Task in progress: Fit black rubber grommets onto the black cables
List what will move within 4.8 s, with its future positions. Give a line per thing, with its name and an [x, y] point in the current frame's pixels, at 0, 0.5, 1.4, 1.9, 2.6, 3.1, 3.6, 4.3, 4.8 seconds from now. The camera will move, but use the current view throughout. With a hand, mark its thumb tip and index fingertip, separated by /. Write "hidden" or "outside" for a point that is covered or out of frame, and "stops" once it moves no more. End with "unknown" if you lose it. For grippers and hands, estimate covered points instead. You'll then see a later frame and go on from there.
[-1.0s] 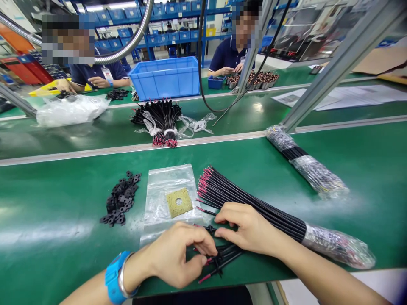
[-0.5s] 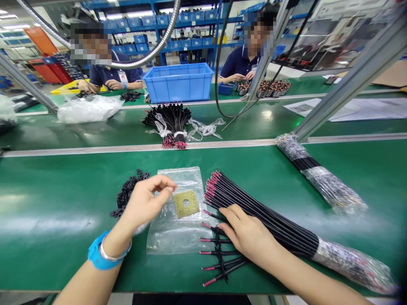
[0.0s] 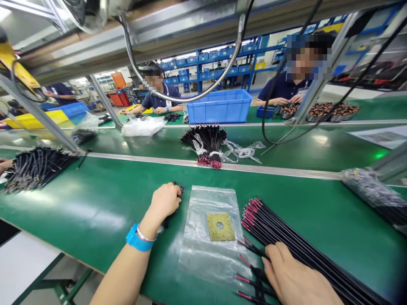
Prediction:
black cable with red tip: [256, 250] [263, 269] [279, 258] [285, 264] [281, 269] [283, 274] [285, 274] [283, 267] [280, 271]
black rubber grommet: [181, 191] [203, 200] [234, 232] [250, 237] [258, 257] [267, 264] [272, 272] [265, 262] [261, 267]
left hand: [178, 198]/[181, 196] [206, 201]/[206, 198] [232, 235]/[234, 237] [250, 233]/[242, 237] [266, 274]/[255, 255] [276, 277]/[265, 259] [281, 285]/[274, 267] [250, 258]/[260, 245] [244, 259]/[258, 253]
right hand: [269, 256]/[271, 263] [275, 270]/[264, 266] [275, 257]/[275, 262] [275, 259]/[278, 271] [268, 263]/[273, 280] unknown

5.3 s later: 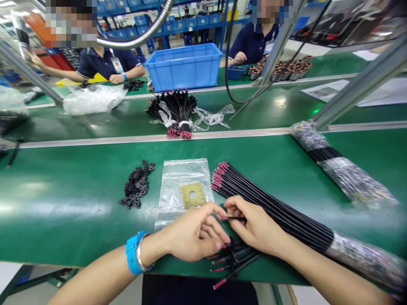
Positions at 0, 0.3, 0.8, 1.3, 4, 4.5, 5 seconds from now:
black cable with red tip: [235, 219] [220, 218] [235, 212] [233, 211] [229, 220] [239, 220] hidden
black rubber grommet: hidden hidden [157, 166] [204, 196] hidden [227, 217] hidden
bunch of black cables with grommets: [237, 261] [244, 275] [236, 255] [236, 255] [236, 255] [236, 255] [248, 271]
left hand: [219, 250]/[228, 220] [176, 188]/[182, 181] [161, 171]/[161, 166] [200, 197]/[209, 192] [236, 233]/[229, 221] [218, 222]/[223, 209] [226, 274]/[244, 268]
right hand: [234, 218]/[228, 213] [235, 253]/[219, 219] [231, 215]/[225, 208] [233, 213]/[228, 212] unknown

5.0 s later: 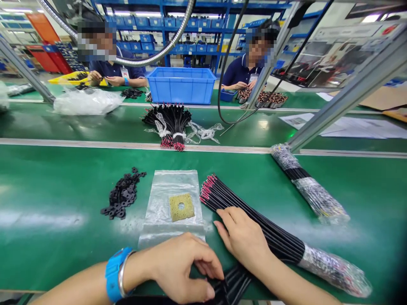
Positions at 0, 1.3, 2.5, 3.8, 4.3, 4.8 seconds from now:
black cable with red tip: hidden hidden [210, 217] [213, 219] [222, 226] [215, 227]
black rubber grommet: hidden hidden [149, 174] [200, 212] [210, 222] [207, 226]
bunch of black cables with grommets: [231, 286] [223, 269] stops
left hand: [210, 290]/[228, 283] [195, 243]/[200, 216] [148, 177]/[152, 173] [201, 214]/[193, 204] [211, 231]/[204, 224] [219, 239]/[216, 232]
right hand: [222, 219]/[218, 213] [224, 217]/[217, 222] [214, 223]/[209, 219] [218, 224]/[223, 232] [222, 230]/[224, 233] [220, 236]/[225, 233]

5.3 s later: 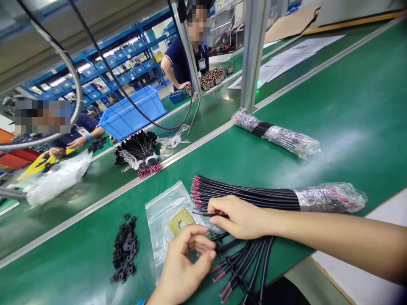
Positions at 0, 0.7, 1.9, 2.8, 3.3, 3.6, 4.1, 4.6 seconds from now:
black cable with red tip: [205, 214] [213, 235] [209, 226] [215, 227] [205, 240] [205, 241] [203, 242] [220, 240]
black rubber grommet: hidden [129, 227] [187, 222] [202, 228] [212, 237] [212, 237] [211, 241] [213, 245]
left hand: [211, 251]/[208, 232] [132, 228]/[134, 225] [185, 223]/[176, 216] [203, 234]/[200, 226] [217, 245]/[214, 236] [217, 242]/[215, 233] [205, 243]/[202, 226] [205, 251]/[203, 232]
right hand: [215, 225]/[217, 225] [227, 247]/[214, 239] [212, 228]/[213, 234] [217, 229]/[218, 232] [217, 234]/[219, 240] [216, 237]/[220, 239] [216, 240]/[221, 241] [215, 223]/[217, 225]

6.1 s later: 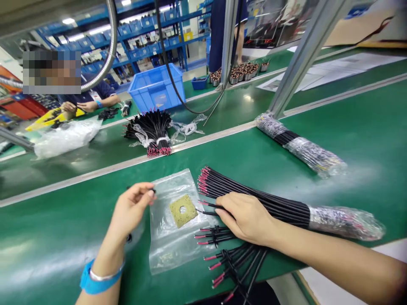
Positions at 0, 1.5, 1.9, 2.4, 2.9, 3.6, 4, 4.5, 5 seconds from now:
black cable with red tip: [215, 206] [220, 215] [221, 214] [222, 210] [224, 216] [225, 215] [225, 217] [209, 231] [209, 231]
black rubber grommet: [153, 191] [194, 213] [199, 215] [200, 216] [208, 218] [216, 217] [218, 219] [216, 231] [216, 231]
left hand: [153, 192]/[153, 187] [196, 207]/[192, 217] [201, 212]/[197, 220] [203, 222]/[196, 224] [219, 226]/[210, 217] [222, 229]/[220, 215] [215, 224]/[213, 216] [171, 223]/[179, 217] [133, 209]/[135, 203]
right hand: [220, 209]/[218, 208] [223, 219]/[221, 222] [222, 217]/[222, 222] [225, 213]/[225, 218] [232, 222]/[232, 222] [226, 221]/[230, 219] [224, 223]/[228, 221] [220, 220]/[212, 210] [220, 219]/[212, 211]

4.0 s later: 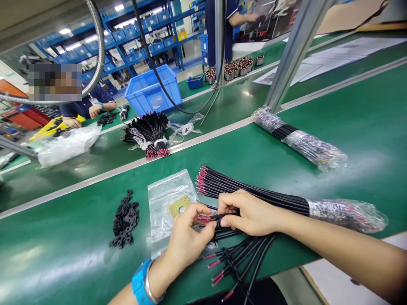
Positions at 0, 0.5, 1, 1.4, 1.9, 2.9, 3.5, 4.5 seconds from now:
black cable with red tip: [224, 216] [208, 231] [208, 231] [208, 231] [208, 231] hidden hidden hidden
black rubber grommet: [217, 218] [216, 231] [216, 231] [216, 231] [216, 231] hidden hidden hidden
black cable with red tip: hidden [215, 209] [211, 210] [212, 209] [215, 208] [211, 211] [212, 216] [227, 228]
black rubber grommet: hidden hidden [133, 207] [136, 200] [193, 213] [192, 211] [207, 215] [217, 231]
left hand: [213, 223]/[211, 216] [170, 224]/[178, 218] [135, 212]/[136, 206] [139, 202]/[138, 201] [188, 218]/[194, 211] [195, 214]/[186, 208] [217, 223]/[209, 218] [208, 234]/[214, 233]
right hand: [222, 222]/[226, 220] [220, 219]/[211, 209] [219, 218]/[211, 210] [218, 216]/[209, 209] [217, 210]/[212, 207] [217, 213]/[215, 216] [221, 216]/[219, 220] [216, 210]/[217, 214]

